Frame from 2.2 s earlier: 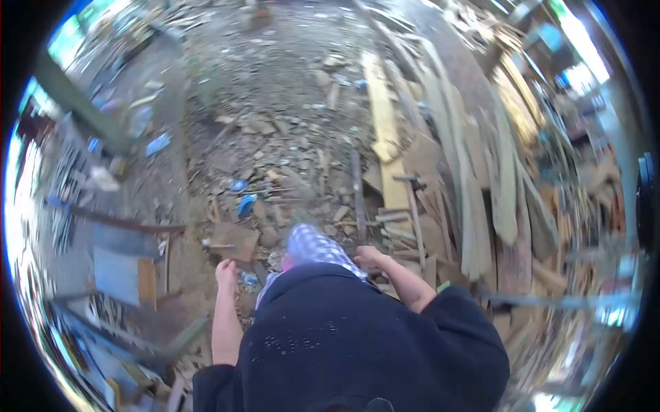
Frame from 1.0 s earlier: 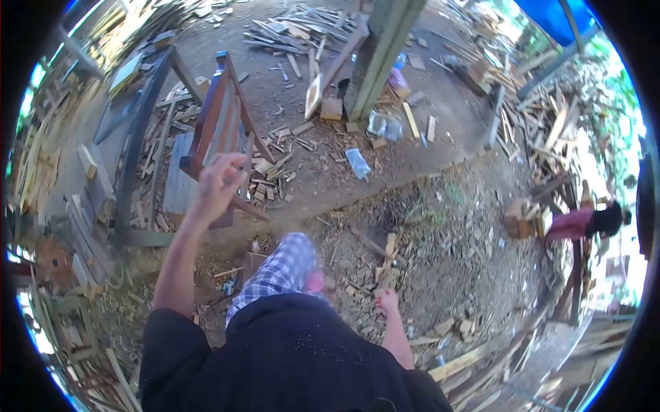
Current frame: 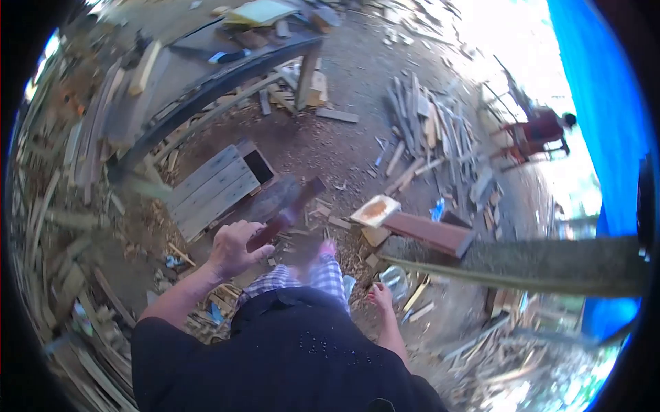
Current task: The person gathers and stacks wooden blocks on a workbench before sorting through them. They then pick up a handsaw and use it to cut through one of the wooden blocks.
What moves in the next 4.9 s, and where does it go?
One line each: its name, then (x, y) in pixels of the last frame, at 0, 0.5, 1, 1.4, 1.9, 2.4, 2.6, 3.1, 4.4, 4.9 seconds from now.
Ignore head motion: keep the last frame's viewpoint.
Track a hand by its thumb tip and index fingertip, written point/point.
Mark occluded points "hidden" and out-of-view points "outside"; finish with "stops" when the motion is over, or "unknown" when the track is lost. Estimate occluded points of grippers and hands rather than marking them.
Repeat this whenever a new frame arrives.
left hand: (268, 247)/(258, 227) (250, 218)/(243, 225) (301, 141)/(293, 148) (335, 99)/(331, 106) (377, 38)/(372, 40) (353, 21)/(351, 24) (341, 16)/(341, 20) (323, 3)/(323, 6) outside outside
right hand: (373, 284)/(373, 284) (403, 223)/(401, 224) (400, 151)/(399, 155) (419, 102)/(417, 104) (426, 79)/(426, 81) (392, 18)/(390, 20) (381, 11)/(380, 13) outside outside outside

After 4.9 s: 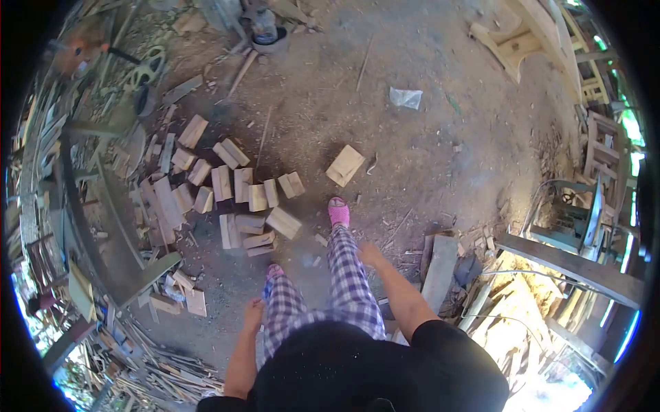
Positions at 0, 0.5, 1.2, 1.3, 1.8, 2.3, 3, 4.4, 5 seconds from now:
short wide tan wooden block: (344, 165) (344, 165) (361, 174) (370, 178) (334, 154) (270, 71) (242, 13) outside outside
left hand: (263, 302)/(259, 300) (332, 255)/(317, 246) (333, 253)/(320, 246) (334, 261)/(322, 252) (308, 130)/(341, 128) (236, 51)/(273, 49) outside outside outside
right hand: (355, 252)/(358, 248) (339, 165)/(361, 163) (371, 159)/(360, 166) (387, 162)/(370, 167) (346, 148)/(338, 128) (256, 34)/(264, 51) outside unknown

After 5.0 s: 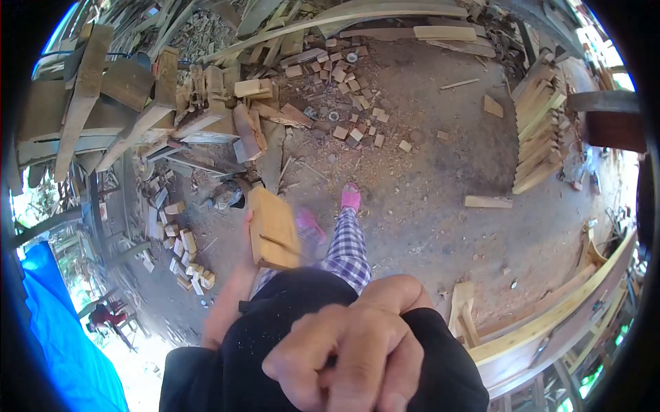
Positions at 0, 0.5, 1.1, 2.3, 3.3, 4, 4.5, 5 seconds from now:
short wide tan wooden block: (273, 229) (263, 249) (240, 324) (166, 325) (108, 245) (89, 202) (79, 201) (77, 181)
left hand: (251, 211)/(276, 205) (233, 242)/(255, 226) (224, 323)/(232, 304) (163, 328)/(165, 317) (111, 255)/(118, 245) (89, 213)/(94, 210) (76, 202)/(80, 198) (74, 187)/(80, 182)
right hand: outside outside (238, 335)/(234, 315) (157, 332)/(169, 318) (103, 241)/(112, 244) (84, 199)/(92, 201) (79, 199)/(80, 190) (79, 135)/(80, 122)

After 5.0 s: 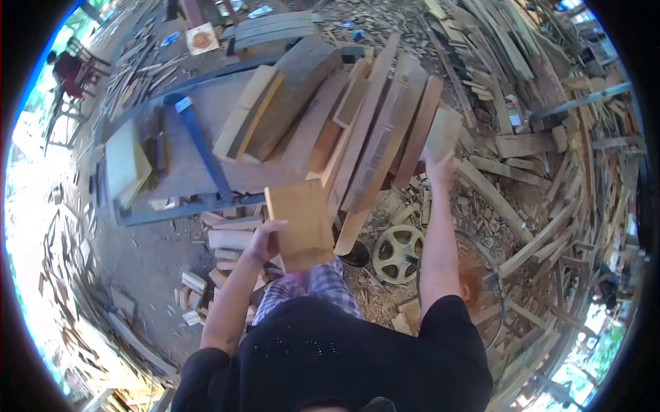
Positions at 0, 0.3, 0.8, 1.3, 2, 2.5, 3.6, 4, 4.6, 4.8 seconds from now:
short wide tan wooden block: (301, 225) (311, 212) (312, 215) (314, 219) (274, 278) (288, 277) (254, 279) (283, 212) (292, 222) (294, 223)
long pale grey-faced wooden block: (442, 135) (443, 133) (448, 141) (381, 158) (268, 204) (267, 219) (270, 210) (254, 235) (262, 240) (260, 243)
left hand: (282, 223)/(295, 219) (292, 207)/(303, 205) unknown
right hand: (424, 151)/(453, 150) (425, 138)/(459, 139) (454, 147)/(456, 145) (391, 194)/(398, 151) (286, 255)/(288, 172) (327, 249)/(322, 221) (310, 244)/(315, 223) (293, 288)/(331, 238) unknown

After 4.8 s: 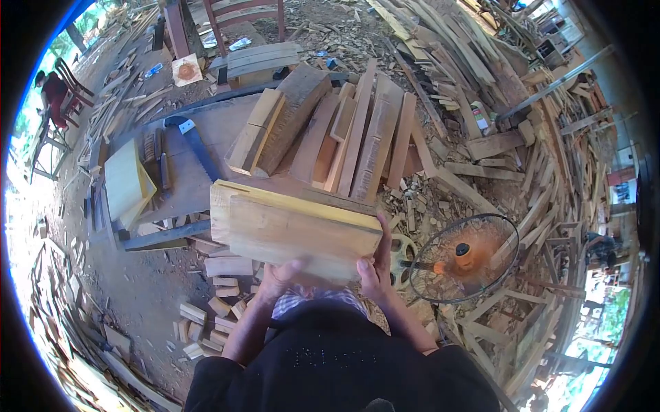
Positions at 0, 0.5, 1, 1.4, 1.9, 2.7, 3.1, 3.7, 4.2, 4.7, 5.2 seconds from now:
short wide tan wooden block: (332, 200) (285, 285) (240, 275) (240, 275) (205, 239) (196, 221) (198, 219) (210, 206) (207, 205) (197, 203) (194, 215)
long pale grey-faced wooden block: (296, 229) (281, 228) (282, 231) (294, 213) (266, 211) (262, 207) (269, 202) (284, 199) (280, 205) (272, 218) (265, 227)
left hand: (299, 261)/(300, 240) (284, 254)/(285, 226) (276, 249)/(280, 228) (192, 238)/(187, 211) (190, 246)/(222, 219) (211, 234)/(226, 219) (215, 234)/(228, 217) (220, 220)/(242, 206) (249, 241)/(224, 216) (233, 260)/(210, 220) (241, 271)/(204, 232)
right hand: (359, 261)/(380, 213) (330, 259)/(330, 209) (300, 253)/(301, 232) (312, 239)/(303, 233) (283, 214)/(264, 217) (265, 222)/(263, 210) (274, 216)/(275, 202) (288, 209)/(286, 195) (300, 219)/(294, 204) (297, 244)/(299, 211) (302, 227)/(273, 208)

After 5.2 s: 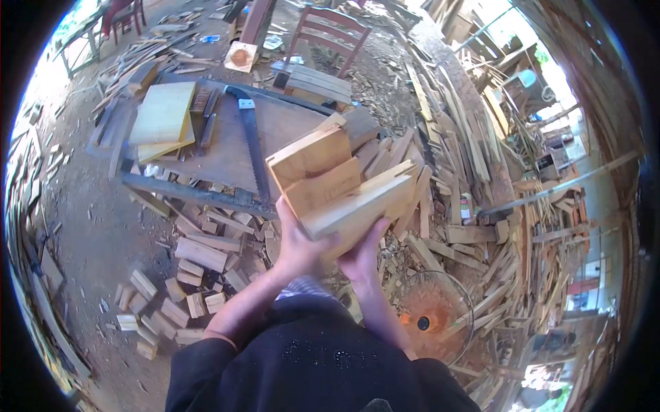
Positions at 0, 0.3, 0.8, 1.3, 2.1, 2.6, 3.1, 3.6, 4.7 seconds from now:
short wide tan wooden block: (313, 173) (349, 191) (377, 249) (406, 241) (356, 186) (344, 181) (334, 174) (317, 229) (242, 407)
long pale grey-faced wooden block: (361, 210) (389, 216) (430, 207) (448, 203) (393, 190) (387, 189) (365, 202) (364, 251) (322, 395)
left hand: (338, 235)/(303, 192) (363, 259)/(326, 209) (393, 254)/(385, 218) (406, 230)/(402, 212) (380, 232)/(358, 204) (371, 230)/(348, 203) (341, 206)/(329, 190) (323, 253)/(315, 239) outside/(229, 398)
right hand: (386, 221)/(353, 203) (416, 225)/(379, 194) (402, 213)/(381, 194) (419, 202)/(406, 185) (415, 194)/(381, 179) (401, 194)/(371, 184) (383, 196)/(353, 193) (373, 249)/(360, 246) (329, 398)/(327, 387)

